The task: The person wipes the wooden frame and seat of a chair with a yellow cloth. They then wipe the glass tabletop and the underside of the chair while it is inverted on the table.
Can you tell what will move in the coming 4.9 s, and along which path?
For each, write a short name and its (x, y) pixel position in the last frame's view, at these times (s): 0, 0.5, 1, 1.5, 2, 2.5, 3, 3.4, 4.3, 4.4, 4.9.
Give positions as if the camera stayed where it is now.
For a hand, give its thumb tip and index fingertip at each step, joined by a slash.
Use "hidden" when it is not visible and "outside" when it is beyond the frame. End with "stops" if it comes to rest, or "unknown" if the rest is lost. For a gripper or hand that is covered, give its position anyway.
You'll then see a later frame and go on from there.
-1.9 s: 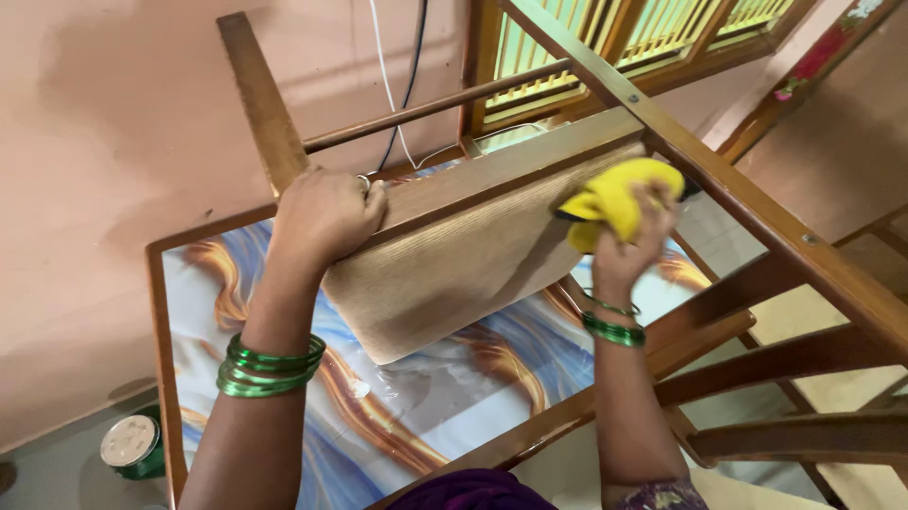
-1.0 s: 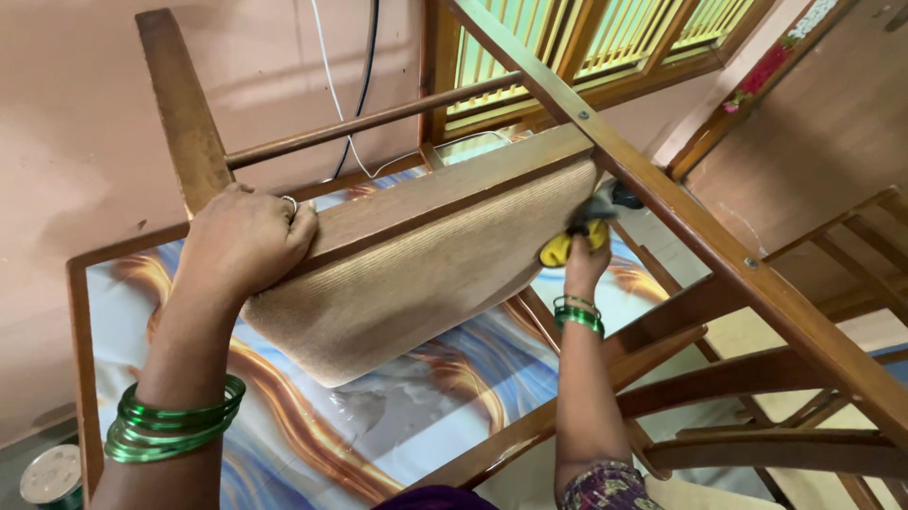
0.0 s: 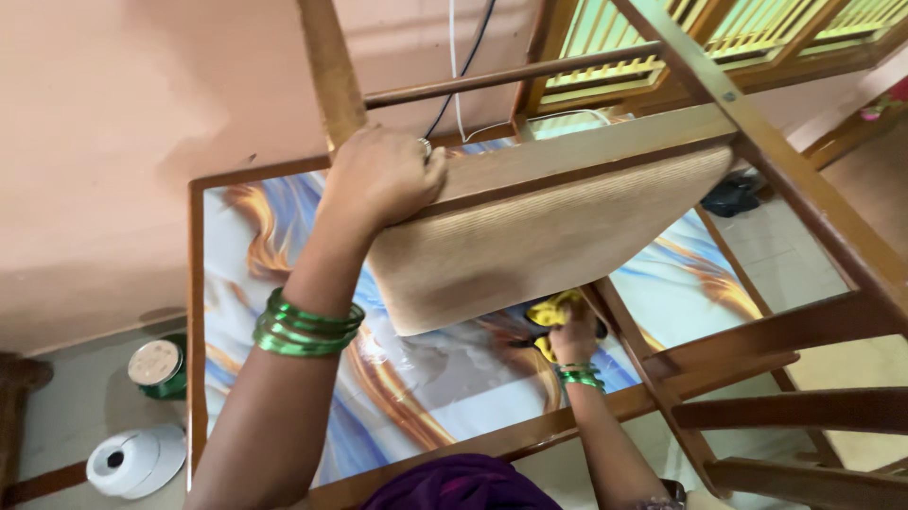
yellow and grey cleaning cloth: (559, 315) (368, 419) (637, 421) (841, 382) (828, 373) (650, 395) (836, 361) (658, 401) (660, 390) (664, 391) (798, 376)
wooden chair with beige cushioned seat: (546, 224) (542, 226) (530, 237) (532, 238) (529, 235) (531, 224) (539, 210) (540, 219) (532, 219) (527, 222) (531, 228)
left hand: (440, 152)/(413, 178) (438, 142)/(412, 165) (449, 153)/(421, 173) (455, 157)/(418, 175) (484, 144)/(444, 161) (517, 124)/(461, 140) (506, 121)/(454, 135) (515, 125)/(463, 140) (499, 124)/(448, 142) (495, 127)/(447, 145) (499, 125)/(451, 150)
right hand: (552, 319)/(568, 295) (403, 427)/(377, 425) (658, 429)/(671, 414) (889, 398)/outside (859, 351)/outside (647, 377)/(669, 385) (836, 335)/outside (654, 380)/(674, 385) (662, 377)/(677, 377) (668, 375)/(684, 372) (800, 362)/(874, 373)

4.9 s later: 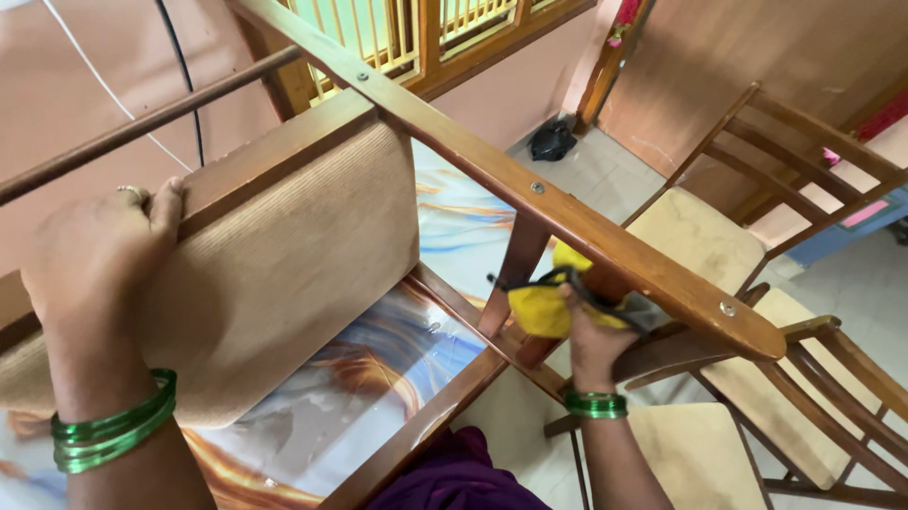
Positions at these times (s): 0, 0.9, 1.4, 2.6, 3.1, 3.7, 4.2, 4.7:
yellow and grey cleaning cloth: (567, 300) (508, 280) (483, 352) (518, 268) (501, 342) (817, 404) (545, 392) (658, 355)
wooden chair with beige cushioned seat: (281, 269) (274, 272) (273, 277) (270, 274) (260, 284) (260, 282) (264, 278) (272, 279)
left hand: (170, 187)/(144, 227) (180, 197)/(146, 233) (184, 195)/(163, 229) (188, 197)/(169, 230) (187, 196)/(171, 228) (187, 186)/(167, 216) (181, 192)/(155, 221) (181, 194)/(154, 221)
right hand: (563, 288)/(615, 272) (502, 277)/(535, 251) (481, 322)/(490, 321) (511, 249)/(544, 235) (520, 326)/(528, 321) (813, 436)/(856, 408) (558, 355)/(599, 358) (655, 330)/(688, 316)

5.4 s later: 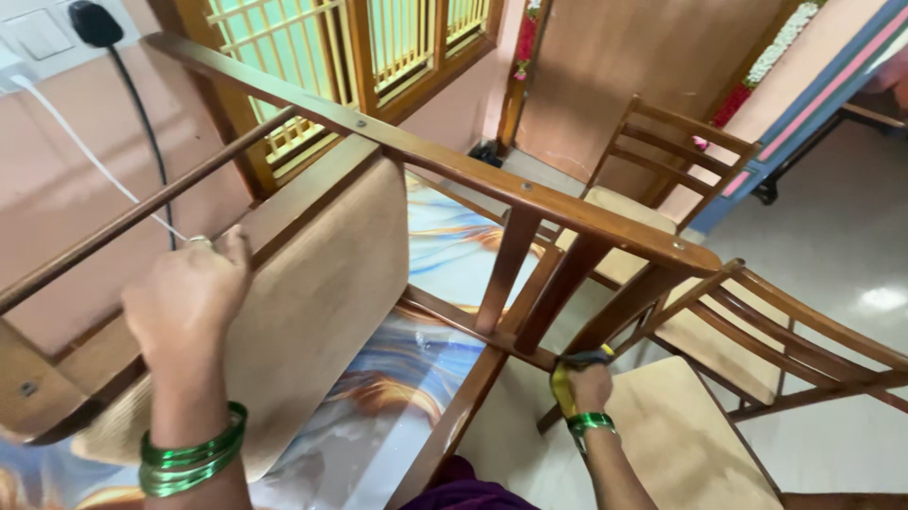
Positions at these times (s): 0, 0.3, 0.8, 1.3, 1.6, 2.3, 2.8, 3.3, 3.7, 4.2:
yellow and grey cleaning cloth: (570, 375) (737, 309) (578, 252) (421, 168) (406, 134) (385, 146) (435, 150) (467, 162) (318, 349) (414, 248)
wooden chair with beige cushioned seat: (305, 297) (304, 299) (308, 302) (324, 273) (341, 281) (316, 295) (373, 304) (370, 345) (304, 392) (294, 410)
left hand: (234, 233)/(207, 266) (232, 234)/(204, 270) (243, 241)/(212, 276) (254, 244)/(226, 271) (260, 244)/(235, 277) (240, 240)/(222, 281) (320, 260)/(285, 303) (215, 447)/(104, 379) (172, 477)/(2, 401) outside/(70, 455)
right hand: (564, 363)/(578, 361) (708, 291)/(751, 282) (522, 221)/(563, 194) (337, 139)/(372, 123) (329, 152)/(337, 109) (342, 159)/(347, 108) (394, 158)/(389, 123) (389, 162)/(412, 144) (244, 389)/(259, 369) (373, 227)/(405, 216)

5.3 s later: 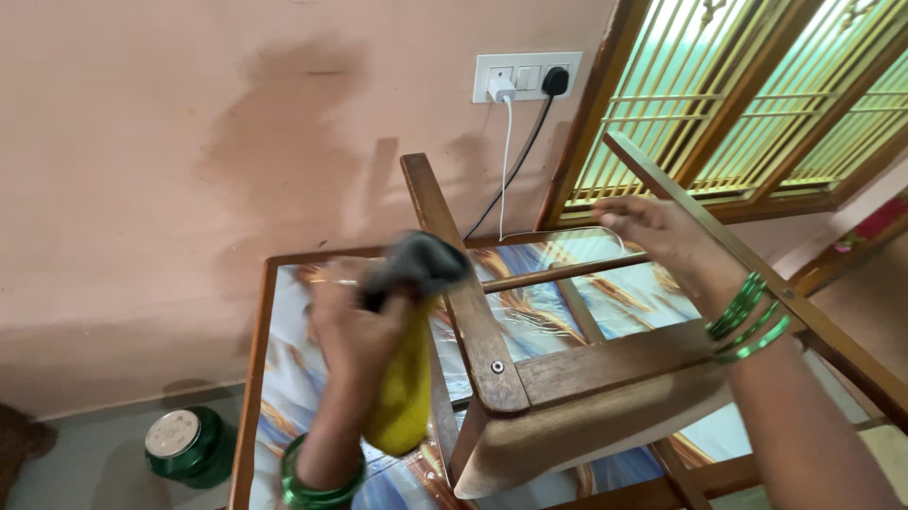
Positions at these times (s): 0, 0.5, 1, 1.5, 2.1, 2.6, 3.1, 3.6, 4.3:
yellow and grey cleaning cloth: (406, 319) (460, 262) (427, 179) (438, 245) (433, 178) (403, 185) (421, 187) (468, 272) (579, 264)
wooden chair with beige cushioned seat: (610, 390) (627, 400) (611, 382) (604, 375) (599, 364) (603, 369) (603, 374) (617, 393) (619, 375)
left hand: (399, 291)/(386, 274) (474, 259)/(427, 210) (428, 170)/(391, 140) (480, 249)/(474, 198) (432, 162)/(415, 146) (431, 170)/(428, 165) (436, 178)/(426, 174) (477, 282)/(485, 261) (613, 284)/(614, 270)
right hand: (606, 218)/(593, 212) (634, 241)/(645, 217) (638, 252)/(647, 227) (637, 253)/(641, 233) (645, 253)/(651, 243) (641, 251)/(652, 241) (648, 247)/(658, 235) (649, 243)/(661, 232) (676, 185)/(679, 188)

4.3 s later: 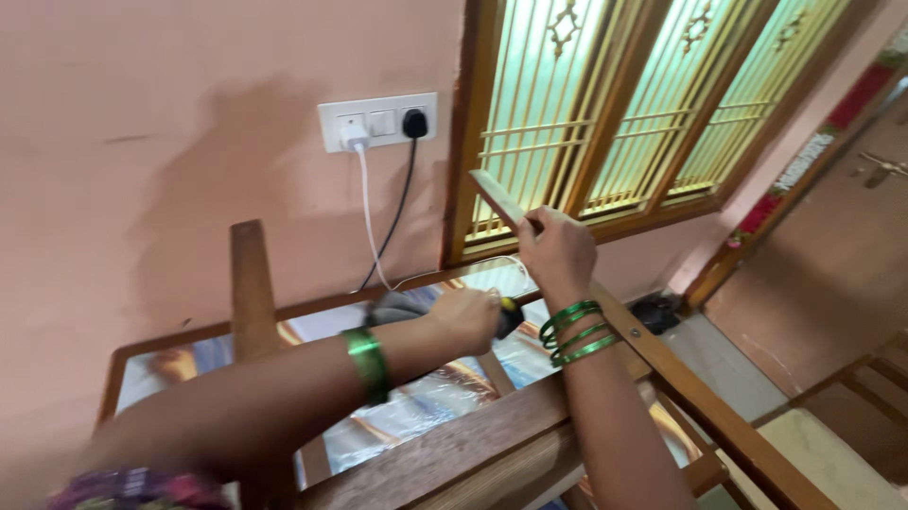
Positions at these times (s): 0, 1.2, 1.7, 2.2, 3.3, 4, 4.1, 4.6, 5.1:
yellow and grey cleaning cloth: (447, 312) (370, 364) (480, 319) hidden (610, 318) (483, 197) (484, 192) (541, 248) (495, 189)
wooden chair with beige cushioned seat: (490, 439) (464, 470) (414, 497) (487, 455) (534, 466) (518, 377) (508, 373) (495, 387) (499, 391)
left hand: (483, 329)/(486, 311) (379, 371)/(389, 337) (477, 306)/(467, 248) (375, 316)/(358, 255) (327, 302)/(289, 268) (322, 312)/(295, 284) (312, 310)/(294, 283) (295, 306)/(291, 276) (303, 307)/(300, 278)
right hand: (521, 217)/(528, 218) (520, 232)/(528, 228) (472, 351)/(490, 280) unknown

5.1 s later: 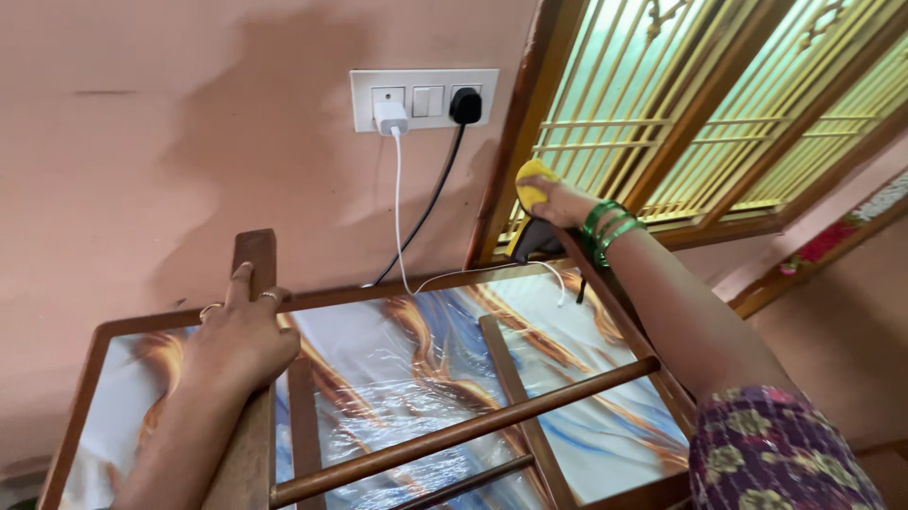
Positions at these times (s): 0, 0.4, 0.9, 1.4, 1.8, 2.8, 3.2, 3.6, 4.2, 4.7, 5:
yellow and grey cleaning cloth: (536, 201) (549, 204) (671, 328) outside outside outside outside (763, 483) (790, 495) outside (768, 387)
wooden chair with beige cushioned seat: (511, 460) (520, 480) outside outside outside outside (613, 462) (669, 464) outside outside outside
left hand: (281, 333)/(285, 289) (272, 320)/(286, 281) (286, 281)/(235, 213) outside outside outside outside outside/(634, 439) outside/(626, 457) (527, 471)/(524, 462) (528, 476)/(523, 467)
right hand: (533, 212)/(522, 185) (543, 221)/(536, 178) (658, 339)/(655, 284) outside/(798, 485) outside outside/(833, 507) outside/(774, 474) (758, 505)/(784, 469) (785, 497)/(813, 460) outside (759, 370)/(762, 357)

